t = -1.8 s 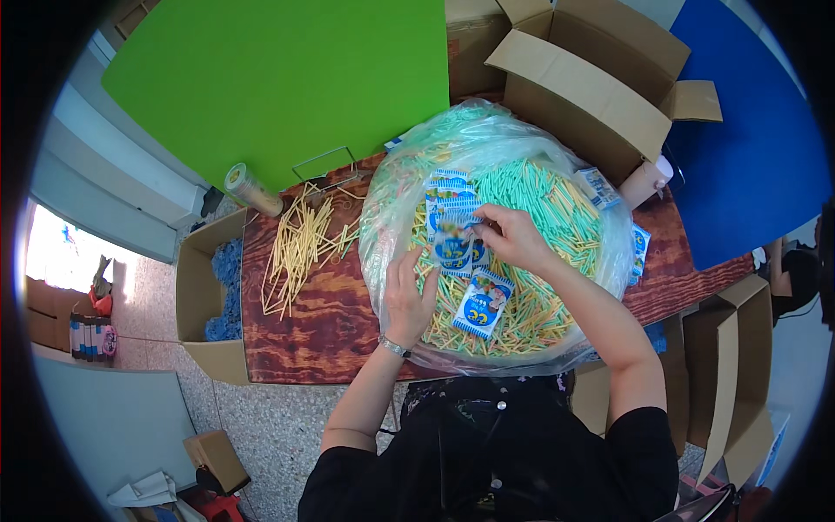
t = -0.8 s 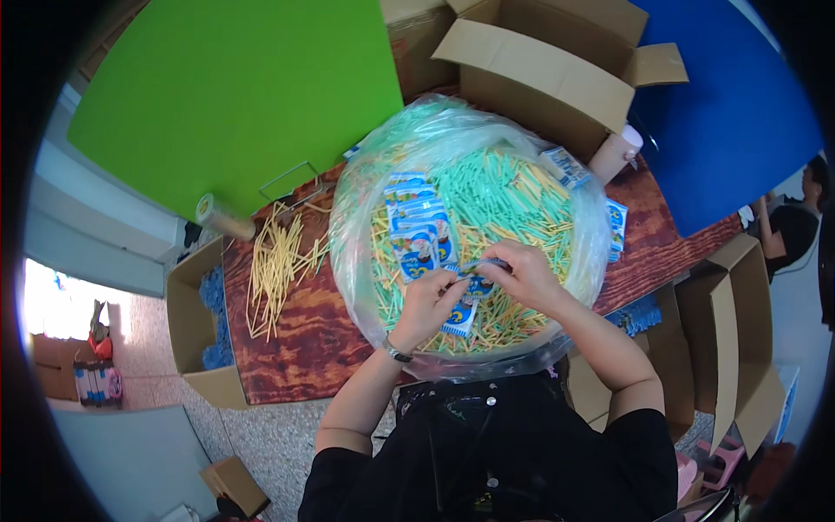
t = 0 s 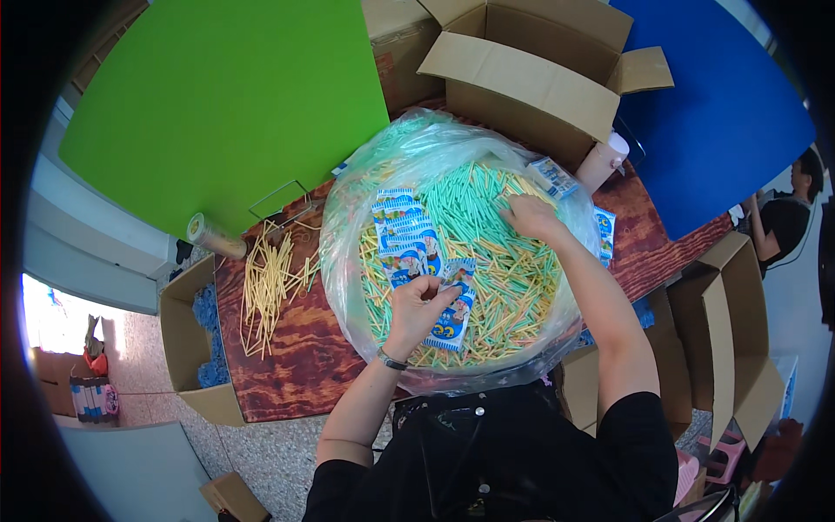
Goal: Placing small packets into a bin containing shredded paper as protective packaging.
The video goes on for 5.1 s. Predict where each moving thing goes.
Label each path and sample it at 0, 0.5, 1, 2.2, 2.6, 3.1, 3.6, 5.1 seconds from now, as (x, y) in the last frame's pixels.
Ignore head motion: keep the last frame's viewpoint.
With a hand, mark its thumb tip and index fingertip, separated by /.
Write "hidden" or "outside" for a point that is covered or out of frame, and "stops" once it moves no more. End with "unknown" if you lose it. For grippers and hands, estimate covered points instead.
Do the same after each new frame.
blue printed packet: (455, 279) (463, 261) (459, 265) (404, 265) stops
blue printed packet: (449, 325) (449, 325) (449, 325) (449, 325) (449, 303) (456, 277) (454, 265) (441, 261)
bunch of green and yellow sticks: (505, 202) (510, 208) (477, 253) hidden hidden hidden hidden hidden
bunch of green and yellow sticks: hidden hidden hidden hidden hidden hidden (512, 209) (445, 249)
left hand: (455, 291)/(445, 293) (459, 278)/(445, 272) (455, 277)/(443, 267) (419, 289)/(418, 277) (438, 292)/(433, 278) (458, 290)/(444, 296) (453, 281)/(439, 291) (452, 276)/(440, 266)
right hand: (502, 214)/(514, 209) (509, 217)/(515, 227) (500, 259)/(507, 242) (441, 273)/(445, 260) (473, 288)/(470, 275) (487, 258)/(485, 250) (512, 221)/(523, 213) (478, 263)/(468, 235)

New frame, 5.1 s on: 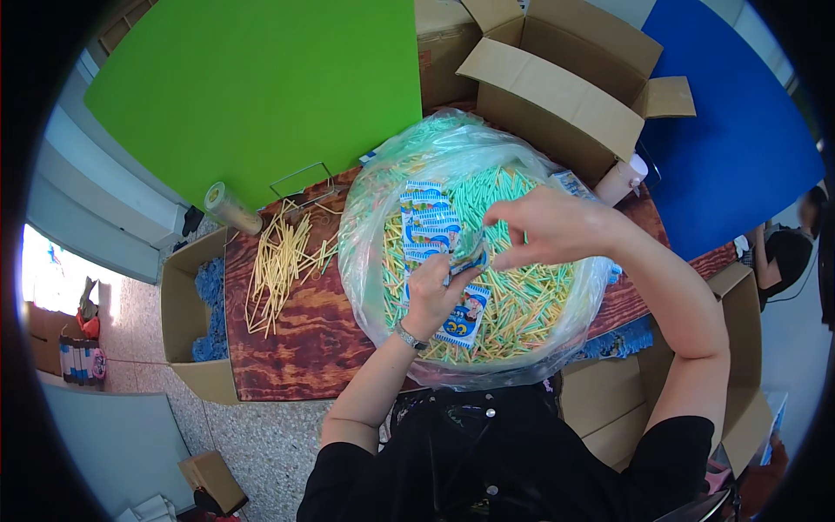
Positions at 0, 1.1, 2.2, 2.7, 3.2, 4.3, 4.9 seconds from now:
blue printed packet: (468, 253) (427, 256) (427, 256) (427, 256) (427, 256) hidden hidden
blue printed packet: (463, 315) (463, 304) (481, 271) (474, 263) (485, 255) (417, 282) (428, 266)
blue printed packet: hidden (463, 316) (463, 316) (463, 316) (463, 316) (463, 316) (473, 297)
bunch of green and yellow sticks: hidden hidden (527, 211) (534, 210) (510, 236) hidden hidden
left hand: (474, 272)/(463, 260) (439, 282)/(436, 267) (470, 282)/(459, 286) (465, 277)/(455, 279) (471, 271)/(462, 256) (401, 292)/(400, 279) (421, 281)/(412, 270)
right hand: (505, 258)/(497, 232) (490, 287)/(486, 278) (524, 223)/(534, 221) (530, 215)/(537, 222) (516, 248)/(531, 242) (474, 300)/(482, 282) (490, 281)/(491, 273)

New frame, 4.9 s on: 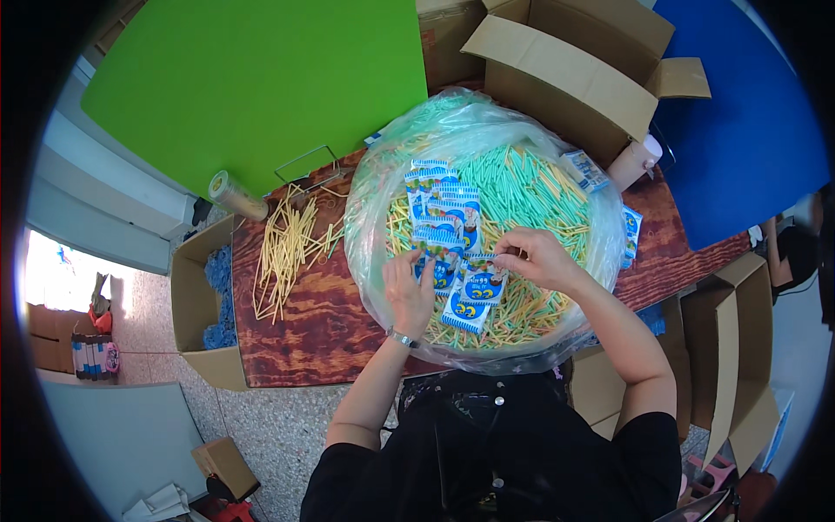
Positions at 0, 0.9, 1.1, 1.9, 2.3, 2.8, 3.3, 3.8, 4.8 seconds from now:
blue printed packet: (481, 281) (486, 252) (484, 247) (485, 236) (484, 242) (462, 245) (431, 271) (436, 244) (436, 244)
blue printed packet: (467, 309) (467, 309) (467, 309) (467, 309) (467, 309) (467, 309) (467, 309) (472, 295) (491, 259)
bunch of green and yellow sticks: hidden hidden (549, 184) (532, 201) (505, 233) hidden hidden hidden hidden
left hand: (429, 263)/(419, 252) (476, 273)/(471, 273) (477, 269)/(472, 270) (476, 257)/(470, 251) (476, 255)/(468, 246) (462, 265)/(461, 248) (432, 293)/(417, 264) (439, 275)/(419, 247) (489, 273)/(475, 278)
right hand: (499, 263)/(501, 256) (537, 196)/(537, 189) (546, 187)/(555, 176) (538, 214)/(548, 213) (522, 246)/(528, 224) (487, 247)/(480, 228) (452, 267)/(454, 253) (488, 279)/(494, 267) (548, 194)/(550, 186)

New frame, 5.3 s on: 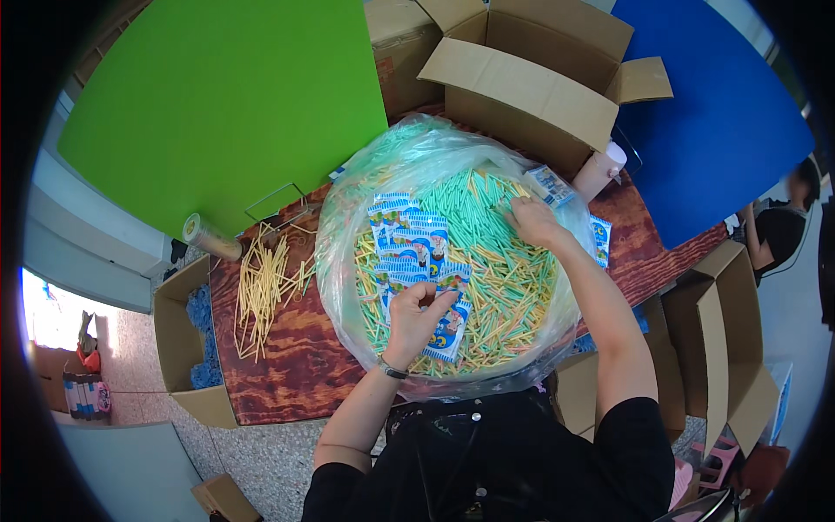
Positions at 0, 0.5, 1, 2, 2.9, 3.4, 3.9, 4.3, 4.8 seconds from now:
blue printed packet: (451, 282) (457, 266) (451, 275) (436, 277) (402, 291) stops
blue printed packet: (442, 331) (442, 331) (442, 331) (442, 331) (442, 329) (452, 314) (457, 301) (466, 298) (463, 290)
bunch of green and yellow sticks: (508, 209) (488, 241) (467, 263) hidden hidden hidden hidden hidden hidden
left hand: (452, 296)/(438, 301) (454, 284)/(439, 284) (452, 287)/(439, 283) (442, 290)/(433, 276) (408, 313)/(389, 288) (439, 321)/(434, 304) (454, 311)/(453, 306) (463, 307)/(455, 312) (462, 306)/(447, 309)
right hand: (510, 219)/(517, 211) (497, 252)/(506, 240) (483, 267)/(492, 247) (460, 278)/(438, 239) (461, 307)/(467, 295) (485, 300)/(483, 295) (474, 303)/(474, 295) (480, 301)/(480, 291) (540, 232)/(544, 220)

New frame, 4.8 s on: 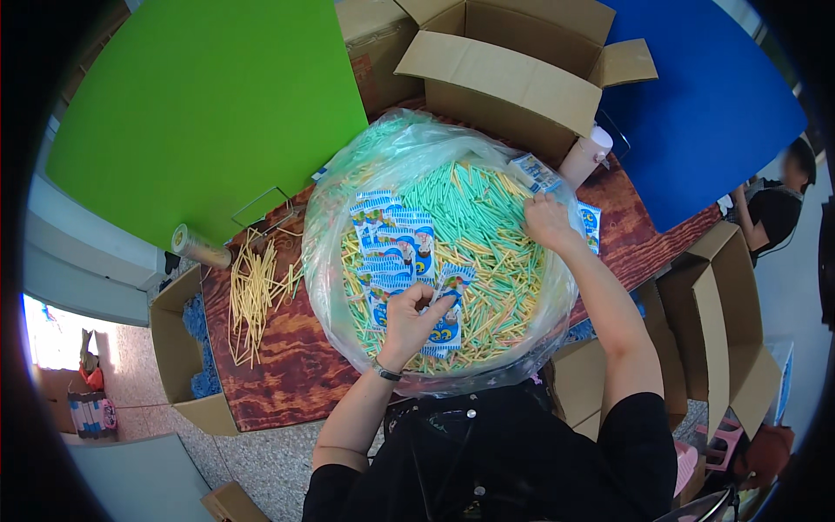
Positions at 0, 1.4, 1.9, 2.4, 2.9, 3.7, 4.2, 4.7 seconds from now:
blue printed packet: (451, 284) (433, 278) (425, 273) (387, 308) (384, 308) (383, 298) stops
blue printed packet: (442, 330) (442, 330) (442, 330) (442, 330) (442, 330) (447, 310) (472, 295) (465, 285)
bunch of green and yellow sticks: (528, 207) (457, 266) hidden hidden hidden hidden hidden hidden
left hand: (450, 301)/(436, 305) (434, 286)/(419, 285) (433, 298)/(423, 282) (380, 321)/(370, 315) (384, 317)/(372, 314) (392, 311)/(372, 294) (462, 305)/(459, 297) (454, 301)/(449, 299)
right hand: (529, 222)/(533, 210) (482, 271)/(491, 257) (451, 278)/(437, 249) (416, 304)/(414, 283) (440, 321)/(441, 285) (470, 286)/(471, 276) (472, 295)/(477, 287) (505, 239)/(505, 228)

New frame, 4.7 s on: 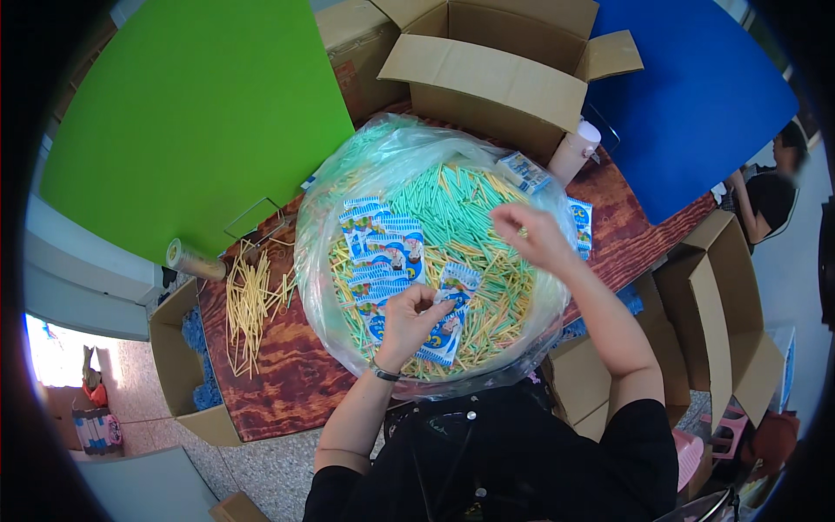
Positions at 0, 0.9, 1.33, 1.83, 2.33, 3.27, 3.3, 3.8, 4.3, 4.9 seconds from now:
blue printed packet: (455, 287) (444, 282) (438, 279) (481, 276) (436, 279) (414, 279) (411, 280) (372, 326) (375, 319) (375, 319)
blue printed packet: (440, 338) (440, 338) (440, 338) (440, 338) (440, 338) (440, 338) (440, 338) (440, 338) (437, 328) (446, 304)
bunch of green and yellow sticks: hidden (515, 212) (516, 229) (508, 281) (480, 250) (438, 254) (433, 257) hidden hidden hidden
left hand: (446, 304)/(441, 302) (438, 300)/(434, 297) (438, 290)/(432, 291) (474, 277)/(473, 270) (434, 288)/(422, 285) (424, 289)/(418, 280) (422, 290)/(416, 280) (375, 331)/(352, 315) (394, 324)/(377, 314) (445, 319)/(439, 308)
right hand: (494, 240)/(493, 229) (513, 217)/(517, 203) (511, 228)/(510, 234) (487, 268)/(480, 275) (483, 267)/(493, 263) (462, 248)/(460, 240) (470, 247)/(465, 237) (394, 310)/(385, 300) (457, 305)/(464, 294) (454, 305)/(455, 292)

